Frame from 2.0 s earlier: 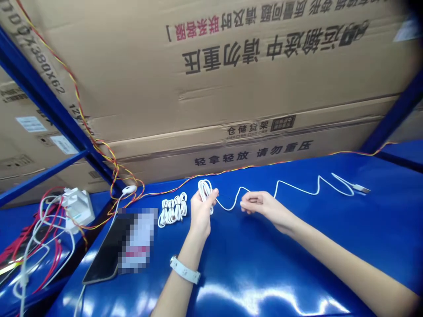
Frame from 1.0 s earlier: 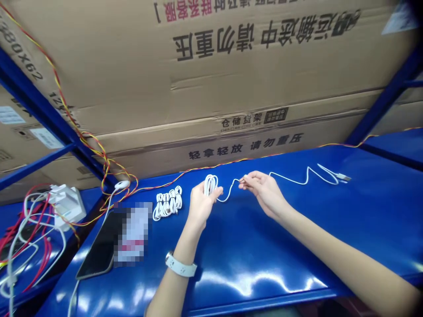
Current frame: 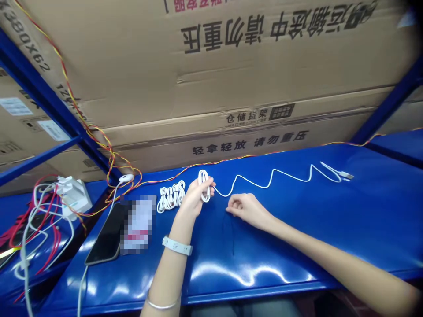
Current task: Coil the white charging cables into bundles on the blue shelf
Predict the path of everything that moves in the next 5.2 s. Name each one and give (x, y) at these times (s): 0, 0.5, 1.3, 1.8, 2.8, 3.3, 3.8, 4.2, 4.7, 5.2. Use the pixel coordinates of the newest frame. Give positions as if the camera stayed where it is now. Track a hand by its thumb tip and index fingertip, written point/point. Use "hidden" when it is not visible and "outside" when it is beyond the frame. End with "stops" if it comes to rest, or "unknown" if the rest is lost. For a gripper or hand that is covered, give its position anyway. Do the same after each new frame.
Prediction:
white charging cable: (204, 185) (218, 188) (230, 195) (230, 193) (271, 178) (271, 180) (276, 175) stops
white charging cable: (181, 192) (181, 192) (181, 192) (181, 192) (181, 192) (181, 192) (181, 192) (181, 183) (227, 173) (232, 181)
left hand: (214, 178)/(212, 178) (222, 179)/(225, 177) (223, 176)/(235, 178) (221, 180)/(221, 177) (198, 178)/(200, 175) (204, 186)/(205, 185) (184, 185)/(182, 187) (186, 185)/(186, 185) (228, 186)/(226, 177) (235, 195)/(238, 184)
right hand: (226, 207)/(230, 211) (236, 187)/(236, 188) (230, 194)/(226, 191) (233, 193)/(230, 192) (345, 167)/(342, 169) (335, 169)/(336, 169) unknown

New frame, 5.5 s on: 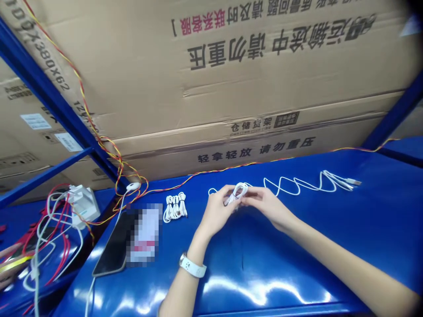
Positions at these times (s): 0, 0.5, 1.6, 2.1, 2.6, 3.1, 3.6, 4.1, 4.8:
white charging cable: (237, 193) (218, 192) (230, 205) (235, 210) (223, 197) (244, 202) (245, 202) (254, 189) (284, 185)
black twist tie: hidden (240, 196) (246, 217) (244, 217) (242, 235) hidden hidden hidden hidden
left hand: (243, 200)/(244, 189) (232, 190)/(225, 190) (236, 218)/(237, 219) (235, 220)/(235, 222) (219, 184)/(221, 182) (230, 186)/(234, 188) (222, 185)/(241, 188) (218, 185)/(215, 180) (207, 194)/(208, 195)
right hand: (240, 200)/(234, 197) (242, 196)/(245, 193) (251, 218)/(252, 219) (250, 211)/(248, 217) (249, 239)/(249, 241) (239, 206)/(233, 206) (238, 203)/(241, 208) (276, 171)/(273, 169) unknown

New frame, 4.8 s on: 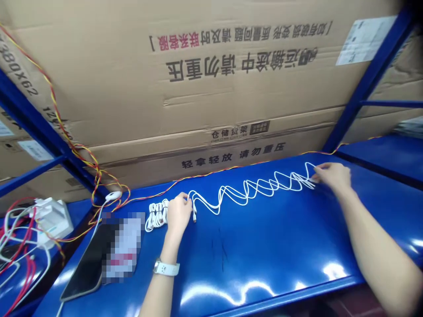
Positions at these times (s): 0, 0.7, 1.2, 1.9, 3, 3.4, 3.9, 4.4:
white charging cable: (166, 210) (164, 204) (194, 199) (211, 203) (199, 204) (189, 202) (187, 202) (202, 204)
black twist tie: hidden hidden (198, 194) (215, 201) (227, 193) (230, 195) (224, 228) hidden
left hand: (190, 199)/(192, 200) (167, 209)/(164, 204) (198, 191)/(200, 188) (217, 200)/(220, 194) (217, 210)/(213, 213) (207, 199)/(208, 199) (191, 186)/(196, 187) (202, 186)/(210, 188)

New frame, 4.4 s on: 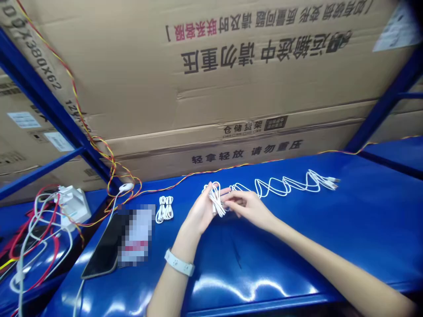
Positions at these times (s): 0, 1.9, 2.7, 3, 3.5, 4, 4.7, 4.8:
white charging cable: (217, 199) (269, 185) (261, 192) (261, 192) (261, 192) hidden hidden hidden
white charging cable: (168, 208) (168, 208) (175, 200) (177, 197) (222, 199) (225, 199) stops
left hand: (213, 182)/(221, 184) (211, 190)/(205, 184) (174, 201)/(177, 195) (176, 202)/(181, 194) (225, 202)/(219, 190) (230, 202)/(230, 191) (232, 200)/(237, 187) (235, 202)/(239, 188)
right hand: (226, 203)/(223, 204) (338, 165)/(344, 168) (304, 158)/(308, 150) (251, 173)/(247, 165) (223, 198)/(225, 204) (227, 199)/(227, 202) (230, 199)/(223, 197) (230, 198)/(224, 198)

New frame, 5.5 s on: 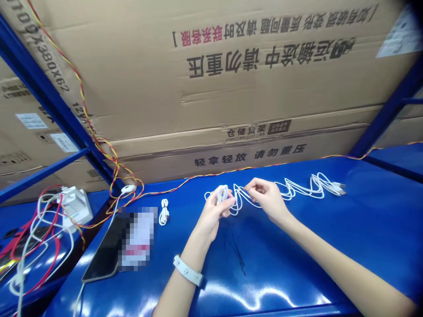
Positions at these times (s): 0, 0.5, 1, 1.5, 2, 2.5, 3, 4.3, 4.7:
white charging cable: (222, 195) (218, 196) (225, 207) (230, 206) (217, 195) (223, 197) (219, 195) (225, 202) (231, 201)
black twist tie: (241, 189) (237, 190) (243, 216) (241, 210) (236, 200) (241, 197) (238, 199) hidden hidden
left hand: (236, 197)/(231, 195) (237, 195)/(239, 199) (240, 221)/(237, 224) (237, 215)/(234, 220) (231, 196)/(229, 199) (234, 200)/(237, 205) (228, 205)/(230, 208) (218, 186)/(233, 192) (217, 186)/(231, 190)
right hand: (245, 189)/(248, 193) (241, 191)/(241, 195) (247, 217)/(249, 218) (245, 209)/(247, 215) (242, 200)/(241, 205) (246, 195)/(246, 198) (243, 198)/(242, 202) (228, 210)/(224, 213) (231, 202)/(235, 207)

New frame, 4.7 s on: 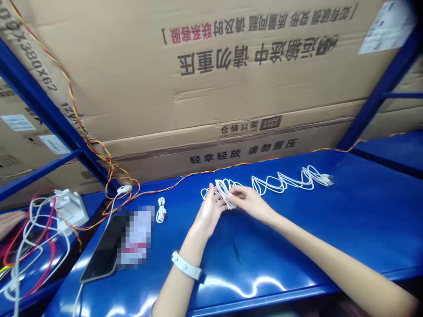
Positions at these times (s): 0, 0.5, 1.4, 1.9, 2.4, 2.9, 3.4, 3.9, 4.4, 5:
white charging cable: (225, 195) (228, 178) (264, 184) (261, 187) (261, 187) (261, 187) hidden hidden hidden hidden
white charging cable: (161, 210) (161, 210) (161, 210) (161, 210) (169, 196) (223, 197) (228, 195) (214, 201) (207, 200) (218, 200)
black twist tie: hidden hidden hidden hidden hidden (223, 198) (227, 201) (230, 200) (236, 191) (239, 191)
left hand: (212, 182)/(226, 185) (208, 184)/(208, 181) (200, 195)/(203, 191) (188, 195)/(188, 193) (171, 201)/(170, 192) (229, 203)/(222, 187) (232, 204)/(231, 195) (222, 202)/(220, 196) (221, 196)/(220, 196) (225, 208)/(226, 208)
right hand: (226, 196)/(230, 201) (259, 162)/(259, 168) unknown

